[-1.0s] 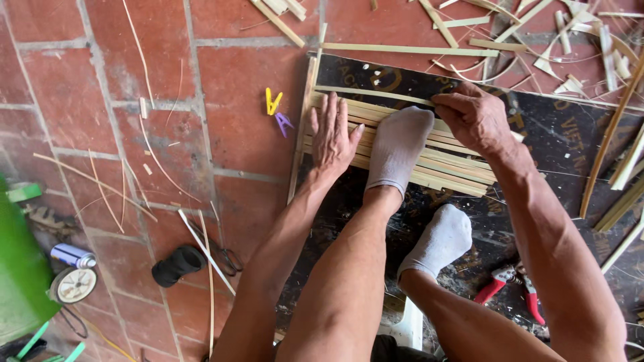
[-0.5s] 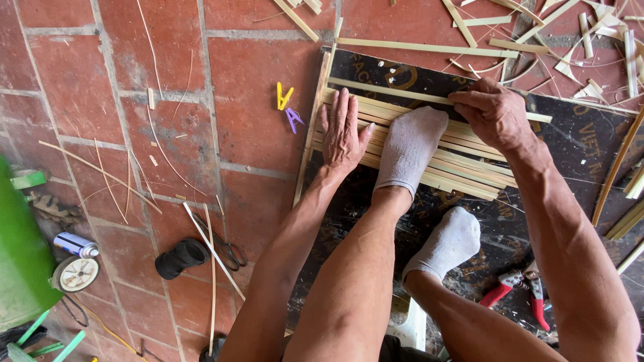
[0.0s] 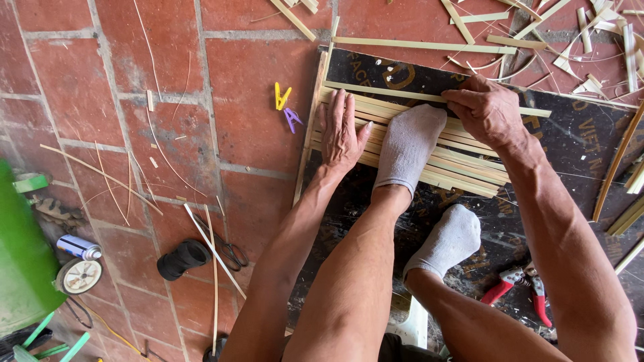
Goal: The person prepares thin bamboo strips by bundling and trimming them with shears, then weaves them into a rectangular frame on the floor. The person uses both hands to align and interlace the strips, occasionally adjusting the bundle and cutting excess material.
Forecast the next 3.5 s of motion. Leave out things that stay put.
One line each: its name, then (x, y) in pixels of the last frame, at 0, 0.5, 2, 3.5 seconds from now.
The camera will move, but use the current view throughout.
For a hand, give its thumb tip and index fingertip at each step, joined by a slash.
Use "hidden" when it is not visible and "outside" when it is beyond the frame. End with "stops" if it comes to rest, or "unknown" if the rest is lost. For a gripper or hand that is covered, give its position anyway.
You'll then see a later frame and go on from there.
pale bamboo strip: (438, 99) (433, 103) (442, 115) (442, 115)
tan bamboo strip: (622, 147) (622, 147) outside (444, 99)
left hand: (374, 121)/(351, 87) (385, 120)/(363, 85) (466, 166)/(471, 163) (383, 109)/(364, 75)
right hand: (440, 99)/(434, 87) (444, 100)/(444, 87) (529, 145)/(526, 146) (459, 95)/(455, 92)

